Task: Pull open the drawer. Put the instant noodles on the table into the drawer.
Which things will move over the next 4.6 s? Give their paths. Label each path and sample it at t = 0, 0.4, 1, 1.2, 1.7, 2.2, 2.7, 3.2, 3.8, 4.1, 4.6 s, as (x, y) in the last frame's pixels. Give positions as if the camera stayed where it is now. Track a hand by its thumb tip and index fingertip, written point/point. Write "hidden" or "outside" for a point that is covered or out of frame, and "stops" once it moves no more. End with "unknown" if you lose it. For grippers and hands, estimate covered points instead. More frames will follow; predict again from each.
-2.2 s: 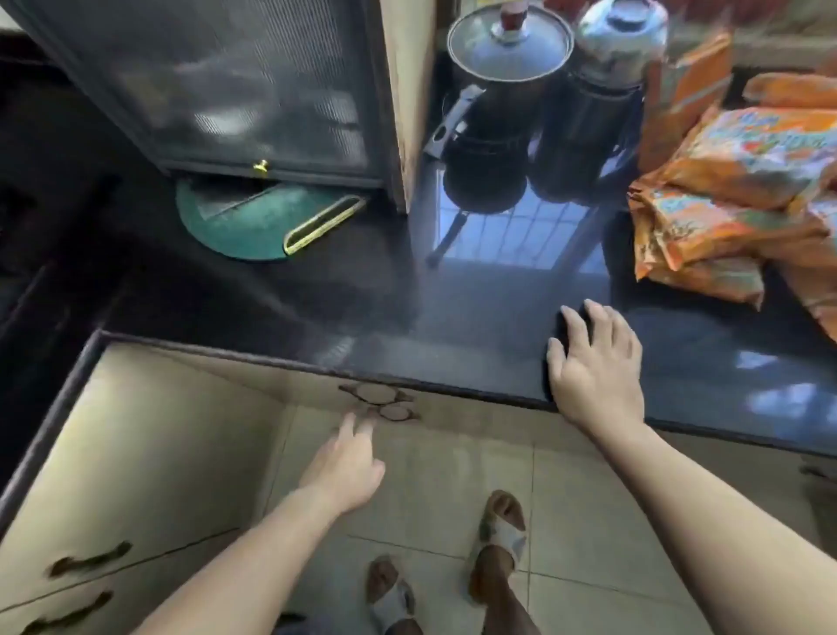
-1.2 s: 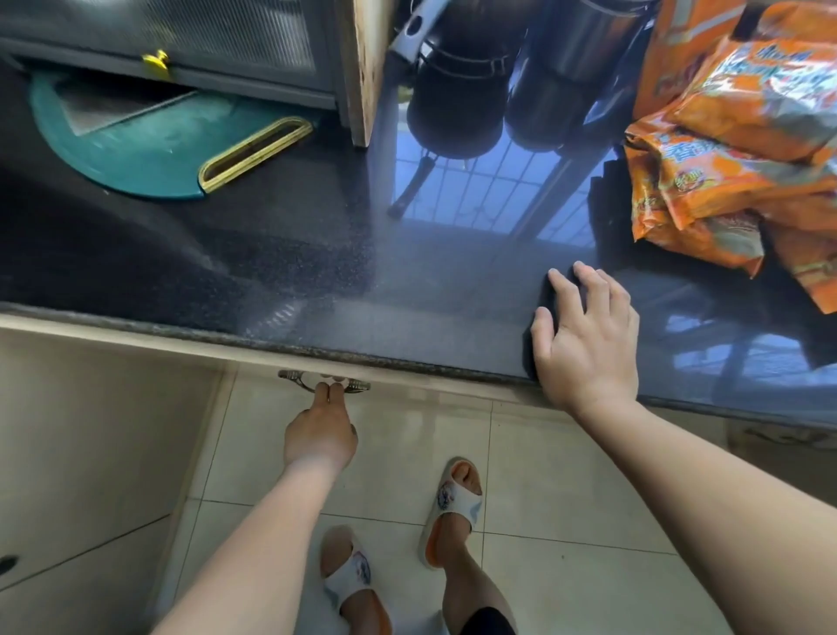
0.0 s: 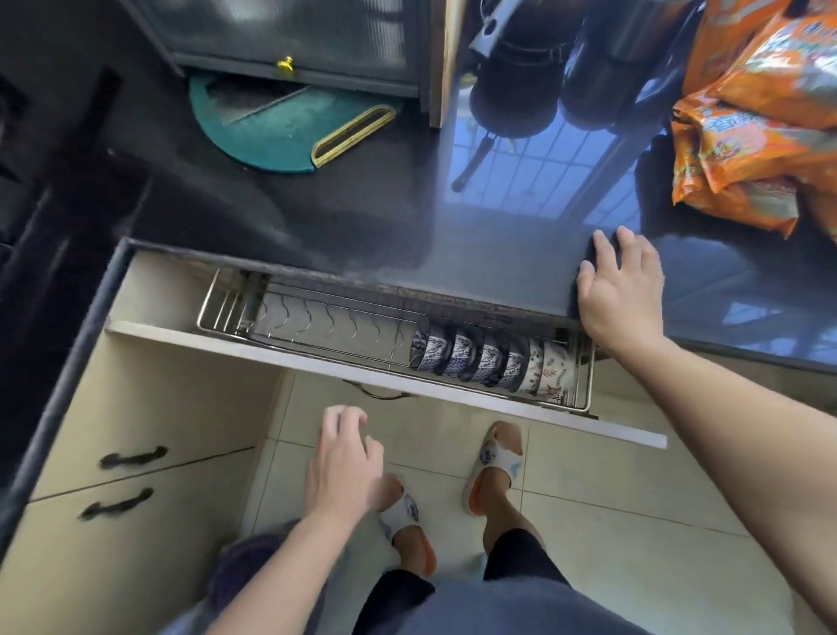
drawer with wire dish rack: (390, 346) (381, 364) (371, 389) (370, 395) (369, 400) (387, 401) stops
orange instant noodle packet: hidden hidden outside outside outside outside outside outside outside outside (407, 437)
left hand: (369, 440)/(366, 422) (319, 479)/(323, 410) (291, 538)/(309, 473) (286, 551)/(306, 495) (303, 543)/(309, 513) (744, 485)/(757, 494) (728, 494)/(744, 495) (742, 511)/(761, 512) (759, 495)/(774, 493) (742, 465)/(753, 486) (410, 437)/(398, 442)
right hand: (590, 267)/(605, 242) (543, 471)/(548, 453) (542, 529)/(531, 514) (539, 546)/(528, 529) (546, 582)/(533, 560) outside outside outside outside outside (669, 512)/(650, 508)

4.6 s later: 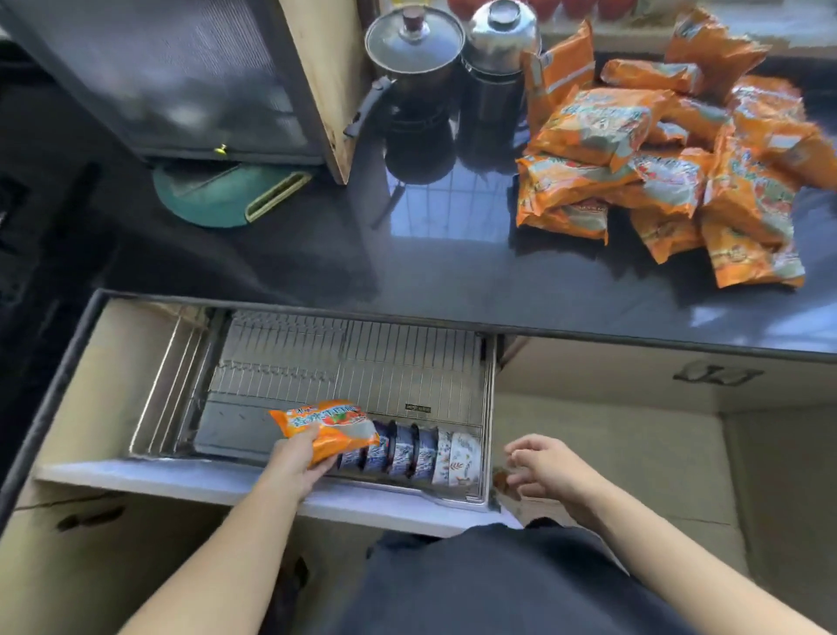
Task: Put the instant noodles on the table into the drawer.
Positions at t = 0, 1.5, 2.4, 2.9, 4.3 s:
orange instant noodle packet: (327, 427) (316, 378) stops
orange instant noodle packet: (748, 191) (765, 189) (791, 261) (464, 424) (279, 384)
left hand: (326, 425)/(321, 433) (484, 408)/(494, 404) (541, 389)/(546, 389) (450, 444)/(448, 445) (437, 389)/(437, 382)
right hand: (520, 461)/(507, 459) (788, 227)/(773, 231) (819, 312)/(802, 294) (536, 434)/(535, 442) (655, 398)/(647, 397)

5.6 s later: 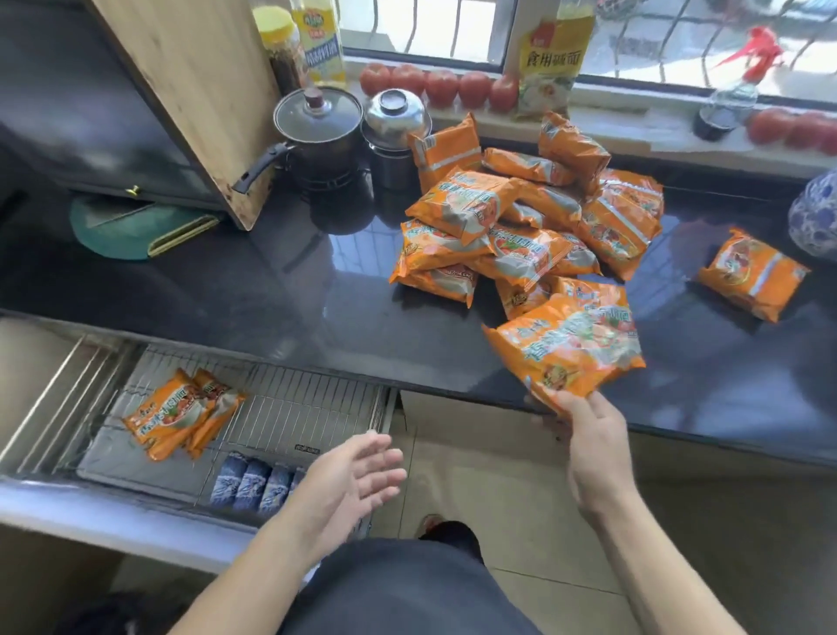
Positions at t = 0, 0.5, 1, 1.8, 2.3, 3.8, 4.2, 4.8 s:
orange instant noodle packet: (566, 347) (241, 456) (97, 429) (105, 447) stops
orange instant noodle packet: (595, 299) (595, 299) (595, 299) (595, 299) (595, 299) (236, 440) (132, 414) (154, 374)
left hand: (375, 436)/(390, 444) (197, 457)/(197, 466) (57, 433)/(66, 444) (230, 424)/(242, 423) (385, 421)/(397, 420) (178, 450)/(201, 457) (85, 418)/(97, 423) (114, 421)/(127, 418)
right hand: (553, 395)/(539, 383) (301, 487)/(301, 502) (244, 492)/(235, 498) (326, 437)/(318, 440) (643, 404)/(636, 399) (215, 467)/(196, 462) (203, 464)/(193, 470) (230, 456)/(224, 463)

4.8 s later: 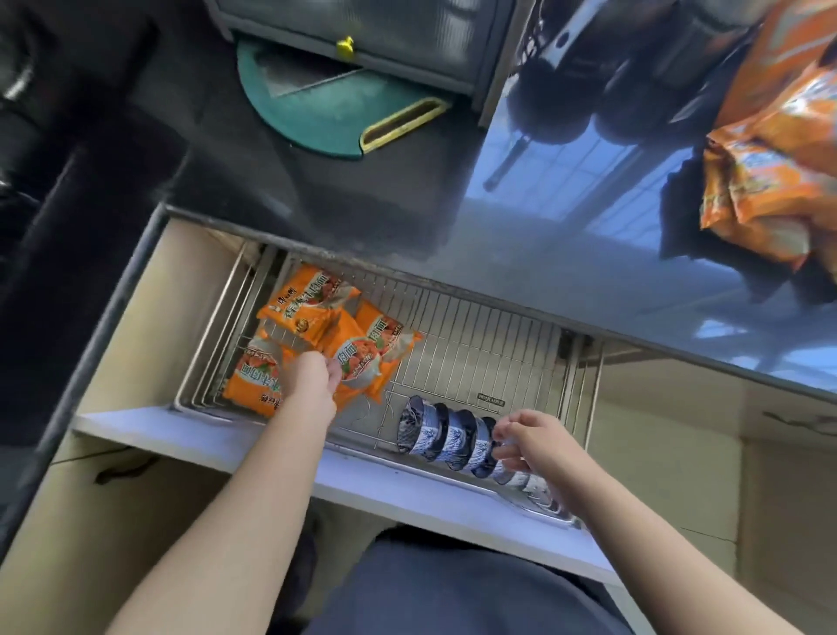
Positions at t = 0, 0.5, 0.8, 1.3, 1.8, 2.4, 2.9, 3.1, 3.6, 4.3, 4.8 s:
orange instant noodle packet: outside outside outside outside outside (697, 448) (325, 372) (312, 373) (305, 380) stops
orange instant noodle packet: (798, 115) (798, 115) (798, 115) (798, 115) (798, 115) (798, 115) (798, 115) (798, 115) (798, 115) (801, 127) outside
left hand: (324, 363)/(332, 359) (642, 369)/(670, 369) (821, 394)/outside outside outside (722, 465)/(708, 456) (332, 377)/(339, 387) (346, 403)/(347, 408) (535, 411)/(546, 409) (718, 408)/(717, 399) (702, 431)/(696, 418)
right hand: (504, 426)/(496, 433) (804, 420)/(800, 419) outside outside outside (798, 477)/(821, 486) (567, 457)/(559, 461) (568, 452)/(561, 456) (717, 418)/(706, 417) outside outside

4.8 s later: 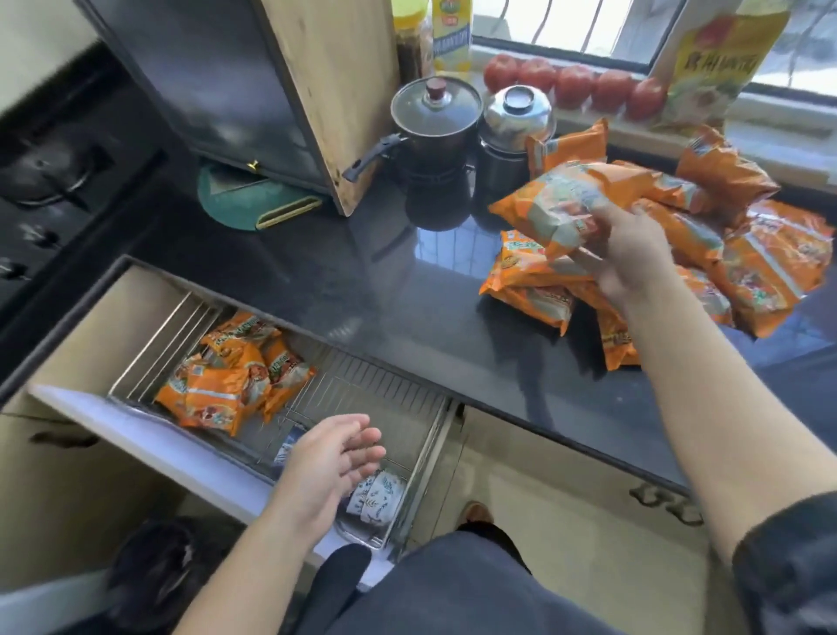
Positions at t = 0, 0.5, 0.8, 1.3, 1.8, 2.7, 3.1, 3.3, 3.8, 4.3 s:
orange instant noodle packet: (565, 206) (335, 479) (232, 411) (236, 346) stops
orange instant noodle packet: (595, 291) (595, 291) (595, 291) (595, 291) (595, 291) (666, 306) (492, 445) (408, 462) (232, 400) (205, 397)
left hand: (354, 425)/(367, 420) (286, 511)/(298, 461) (204, 413)/(207, 421) (243, 413)/(252, 416) (331, 421)/(340, 427) (397, 471)/(408, 465) (479, 501)/(491, 439) (405, 481)/(396, 464) (220, 390)/(221, 393) (233, 407)/(239, 411)
right hand: (590, 205)/(592, 204) (322, 469)/(311, 482) (305, 462)/(299, 462) (343, 478)/(333, 482) (484, 449)/(475, 447) (689, 320)/(677, 308) (516, 479)/(489, 475) (475, 473)/(462, 491) (380, 428)/(371, 434) (345, 429)/(333, 432)

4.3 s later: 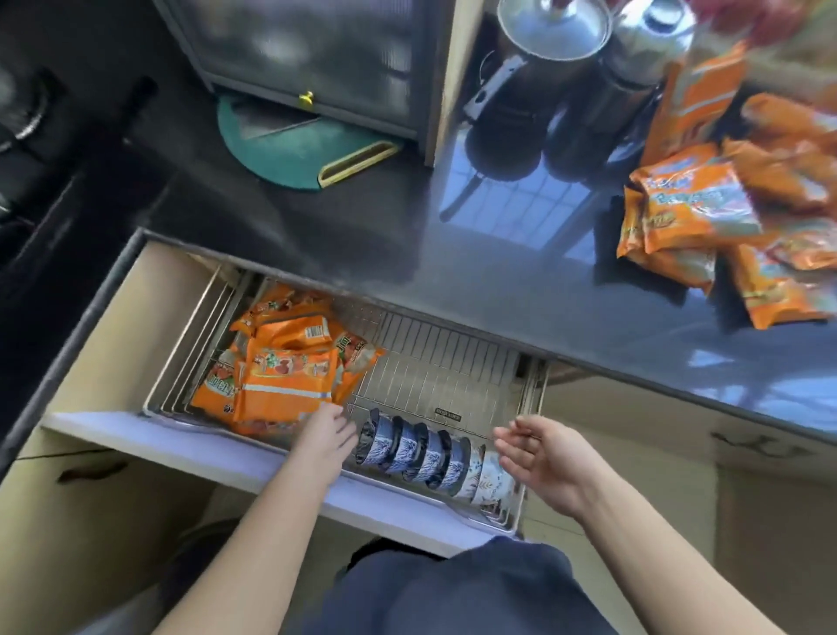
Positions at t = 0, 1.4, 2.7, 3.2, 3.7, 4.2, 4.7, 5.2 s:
orange instant noodle packet: (697, 204) (690, 207) (297, 376) (316, 392) stops
orange instant noodle packet: (670, 261) (670, 261) (670, 261) (670, 261) (670, 261) (681, 242) (684, 424) (481, 449)
left hand: (344, 410)/(339, 412) (518, 461)/(520, 450) (306, 391)/(305, 395) (399, 454)/(409, 452) (496, 408)/(507, 403) (499, 467)/(506, 459) (573, 472)/(563, 423) (471, 472)/(462, 452)
right hand: (514, 425)/(509, 432) (750, 214)/(733, 205) (547, 485)/(541, 485) (534, 466)/(526, 468) (707, 335)/(690, 330) (703, 270)/(693, 276) (748, 446)/(713, 430) (538, 510)/(532, 517)

